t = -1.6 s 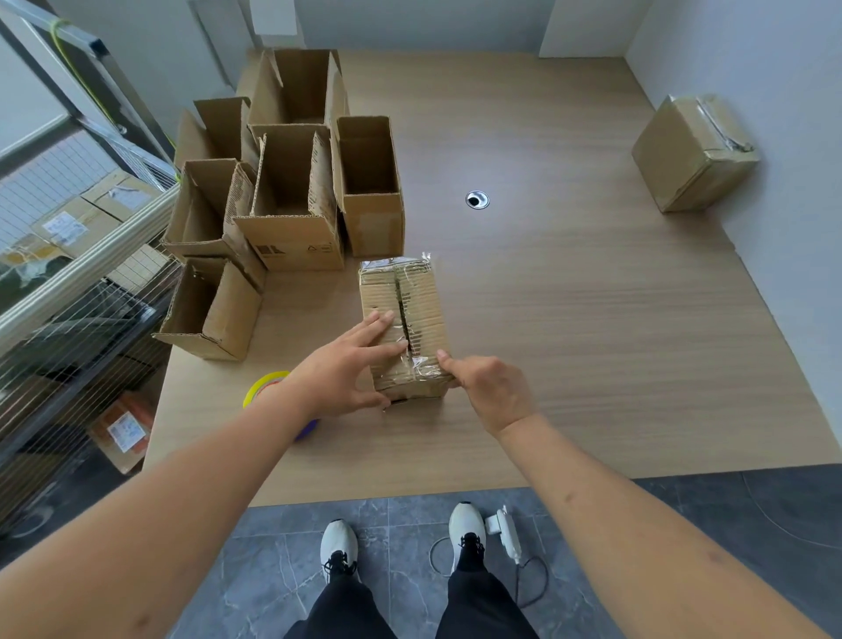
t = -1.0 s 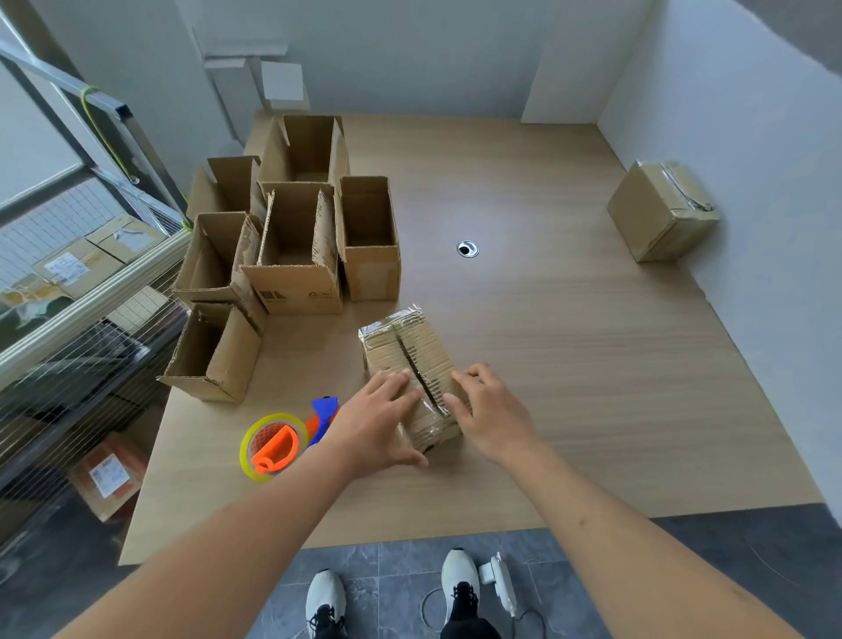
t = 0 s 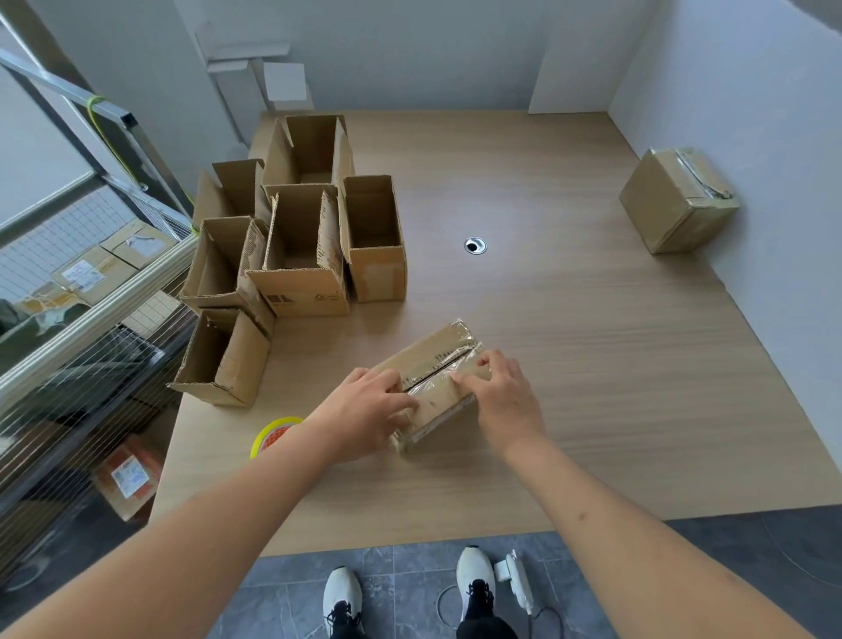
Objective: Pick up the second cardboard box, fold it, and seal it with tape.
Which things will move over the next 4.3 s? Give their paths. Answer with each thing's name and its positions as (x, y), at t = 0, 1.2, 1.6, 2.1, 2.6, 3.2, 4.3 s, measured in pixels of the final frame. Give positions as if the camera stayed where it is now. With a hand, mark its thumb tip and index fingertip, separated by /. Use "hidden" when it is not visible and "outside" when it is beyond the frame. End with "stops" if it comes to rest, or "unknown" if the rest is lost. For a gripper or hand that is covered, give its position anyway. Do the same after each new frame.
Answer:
medium taped cardboard box: (426, 383) (415, 364) (413, 356) (401, 361) (399, 365) (400, 356) (415, 366)
left hand: (397, 425)/(412, 411) (379, 420)/(397, 398) (386, 412)/(400, 399) (392, 421)/(397, 409) (398, 429)/(409, 403) (398, 426)/(406, 407) (399, 428)/(412, 412)
right hand: (486, 401)/(455, 376) (423, 403)/(417, 376) (422, 430)/(420, 393) (451, 412)/(438, 383) (465, 401)/(449, 381) (393, 429)/(424, 399) (412, 422)/(428, 409)

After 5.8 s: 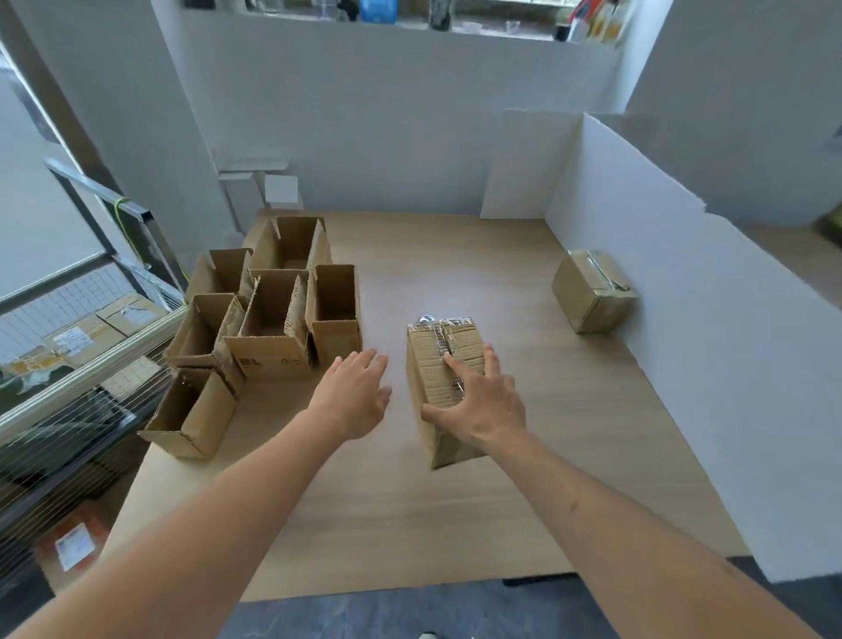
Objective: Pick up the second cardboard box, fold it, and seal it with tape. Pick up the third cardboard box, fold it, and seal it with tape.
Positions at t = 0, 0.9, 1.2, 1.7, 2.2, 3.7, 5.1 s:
medium taped cardboard box: (449, 386) (636, 410) (701, 416) (654, 381) (626, 360) (627, 348) (627, 348)
small cardboard box: (189, 415) (189, 415) (189, 415) (189, 415) (189, 415) (189, 415) (212, 407)
left hand: (390, 384)/(384, 348) (603, 404)/(591, 372) (694, 415)/(670, 382) (647, 351)/(631, 332) (613, 337)/(604, 323) (491, 361)/(469, 345) (184, 414)/(175, 398)
right hand: (420, 409)/(448, 351) (647, 443)/(684, 381) (752, 453)/(771, 390) (676, 383)/(692, 343) (632, 353)/(650, 327) (516, 351)/(502, 333) (189, 385)/(199, 374)

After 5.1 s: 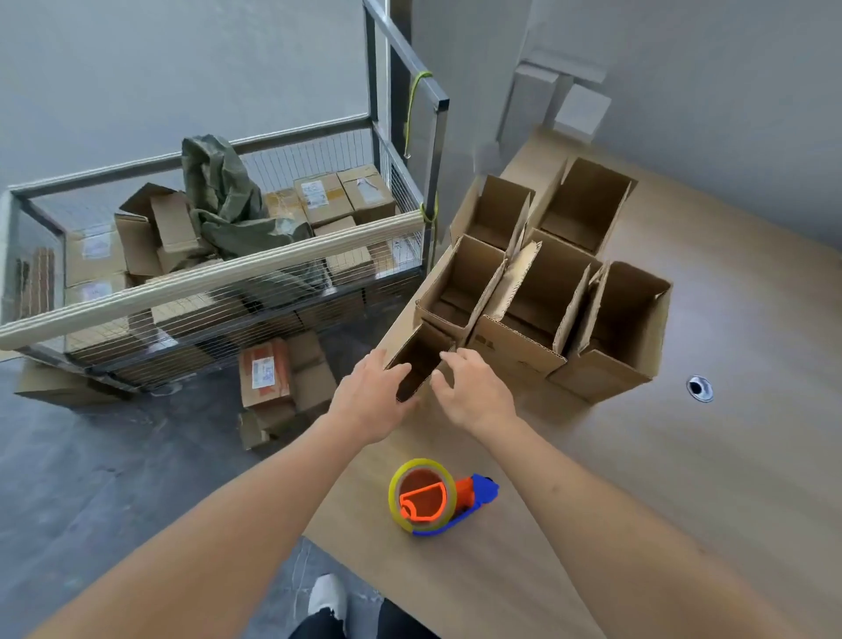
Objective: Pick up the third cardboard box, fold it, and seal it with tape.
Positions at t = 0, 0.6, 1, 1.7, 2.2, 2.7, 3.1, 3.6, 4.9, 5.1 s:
small cardboard box: (421, 362) (395, 383) (460, 406) (592, 563) (569, 585) (557, 572) (548, 558) (543, 556) (574, 588) (574, 588)
blue and orange tape dispenser: (438, 498) (438, 498) (438, 498) (438, 498) (438, 498) (438, 498) (437, 487) (501, 523) (508, 519) (510, 520)
left hand: (418, 396)/(411, 366) (360, 403)/(366, 377) (431, 411)/(440, 375) (545, 539)/(579, 528) (547, 572)/(567, 534) (527, 573)/(549, 535) (455, 525)/(472, 464) (491, 553)/(548, 540) (491, 547)/(564, 556) (494, 549)/(567, 557)
right hand: (435, 367)/(442, 349) (408, 381)/(428, 371) (467, 426)/(503, 395) (619, 613)/(646, 570) (596, 608)/(620, 561) (569, 594)/(584, 563) (565, 582)/(578, 555) (555, 579)/(566, 550) (596, 562)/(581, 545) (574, 574)/(572, 554)

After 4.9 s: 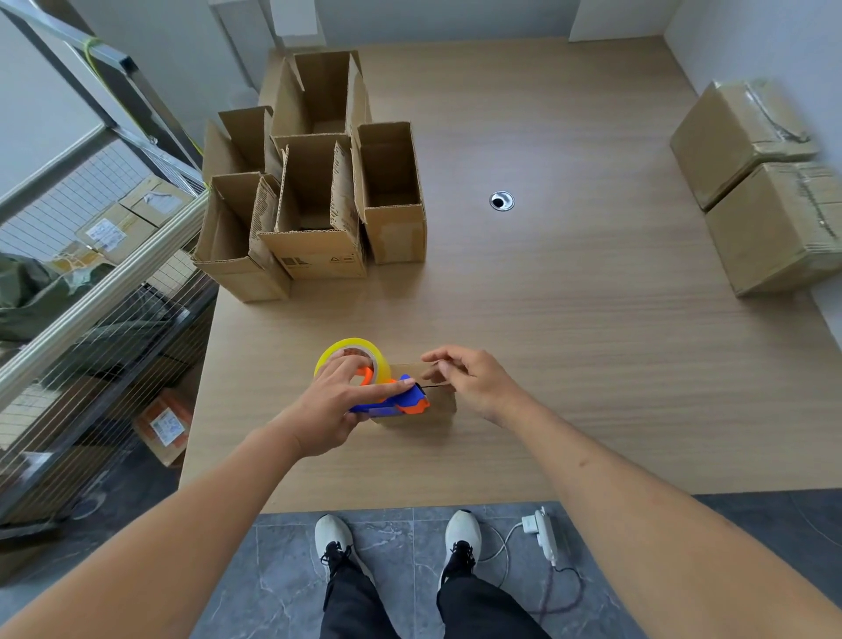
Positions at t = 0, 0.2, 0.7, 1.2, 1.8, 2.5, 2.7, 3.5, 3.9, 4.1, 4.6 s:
small cardboard box: (428, 395) (428, 395) (428, 395) (428, 395) (427, 390) (413, 387) (412, 394) (408, 396) (406, 395) (402, 395) (405, 387)
blue and orange tape dispenser: (370, 383) (371, 383) (377, 389) (377, 389) (378, 386) (389, 403) (331, 415) (316, 428) (320, 425) (295, 445) (304, 425)
left hand: (363, 411)/(408, 377) (366, 412)/(409, 376) (373, 419)/(409, 378) (376, 415)/(418, 380) (378, 414)/(419, 378) (383, 407)/(417, 374) (329, 411)/(365, 381) (309, 426)/(340, 399) (326, 413)/(346, 400) (300, 428)/(318, 417) (299, 429)/(323, 387)
right hand: (443, 368)/(427, 363) (430, 387)/(423, 374) (447, 387)/(441, 386) (489, 384)/(487, 386) (455, 384)/(468, 366) (442, 382)/(440, 361) (439, 378)/(439, 358) (396, 392)/(397, 372) (396, 393)/(398, 373) (391, 392)/(396, 372) (397, 429)/(378, 398)

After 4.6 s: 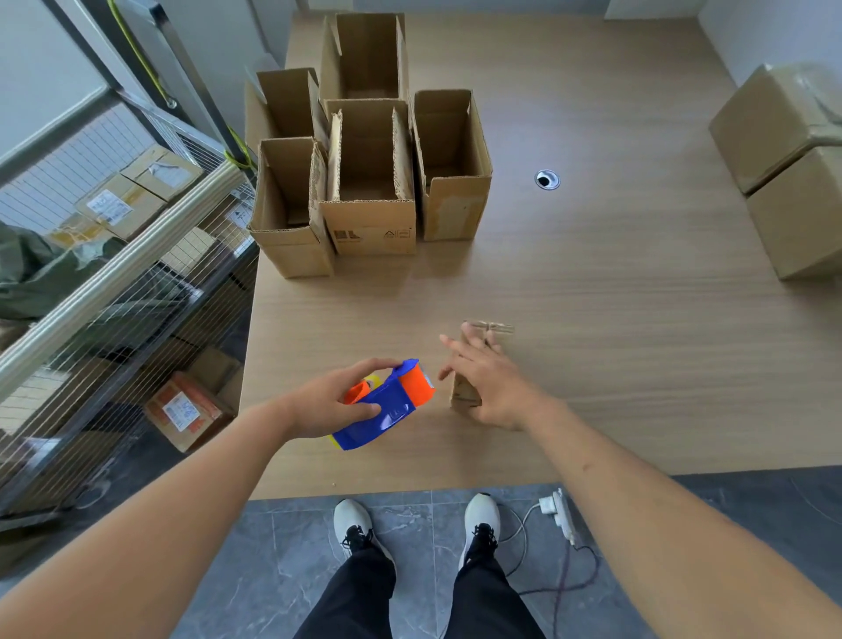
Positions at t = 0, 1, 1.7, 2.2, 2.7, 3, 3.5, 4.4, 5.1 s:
small cardboard box: (476, 365) (486, 368) (486, 368) (487, 361) (477, 360) (478, 359) (478, 361) (472, 363) (452, 360)
blue and orange tape dispenser: (380, 403) (437, 424) (414, 419) (423, 416) (401, 425) (409, 427) (382, 429) (382, 385) (400, 411)
left hand: (377, 407)/(401, 363) (415, 443)/(457, 389) (404, 420)/(447, 383) (416, 417)/(455, 380) (396, 421)/(425, 384) (414, 406)/(429, 395) (391, 406)/(399, 398) (364, 414)/(399, 354) (373, 436)/(421, 381)
right hand: (465, 408)/(445, 376) (474, 389)/(469, 389) (513, 393)/(512, 396) (511, 374)/(506, 340) (482, 386)/(475, 350) (480, 385)/(473, 350) (480, 386)/(472, 349) (445, 389)/(457, 348) (440, 388)/(437, 399)

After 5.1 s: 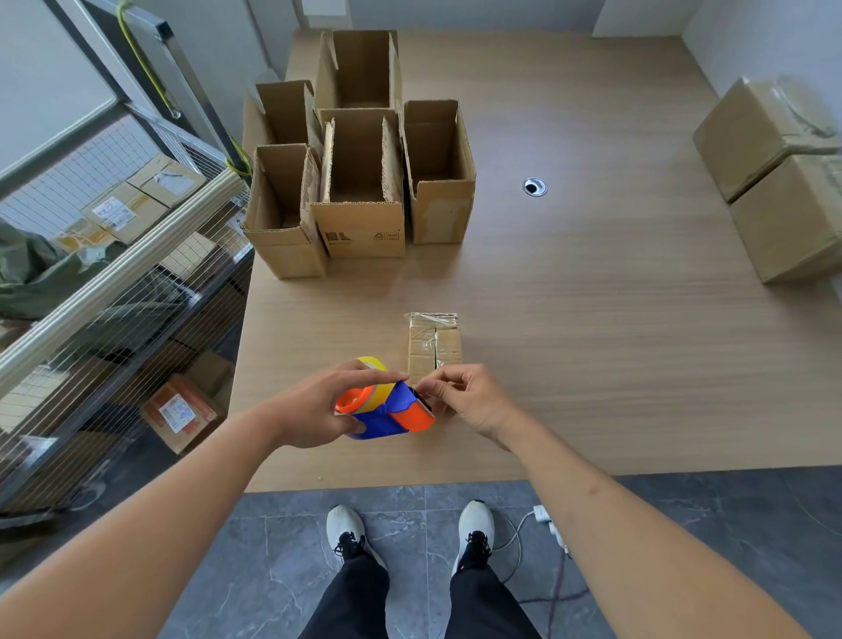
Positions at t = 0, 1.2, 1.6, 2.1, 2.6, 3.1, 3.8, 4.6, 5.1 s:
blue and orange tape dispenser: (382, 402) (343, 401) (354, 395) (371, 400) (375, 404) (336, 373) (352, 381) (333, 387) (333, 387)
left hand: (355, 426)/(402, 372) (347, 388)/(379, 366) (357, 375)/(387, 358) (370, 386)/(397, 362) (374, 382)/(395, 363) (360, 388)/(364, 346) (344, 382)/(342, 368) (415, 375)/(421, 352) (439, 389)/(433, 360)
right hand: (421, 380)/(418, 391) (485, 387)/(483, 389) (463, 379)/(469, 370) (439, 371)/(439, 338) (437, 371)/(434, 337) (426, 376)/(433, 336) (429, 388)/(438, 346) (446, 404)/(443, 334) (458, 392)/(446, 349)

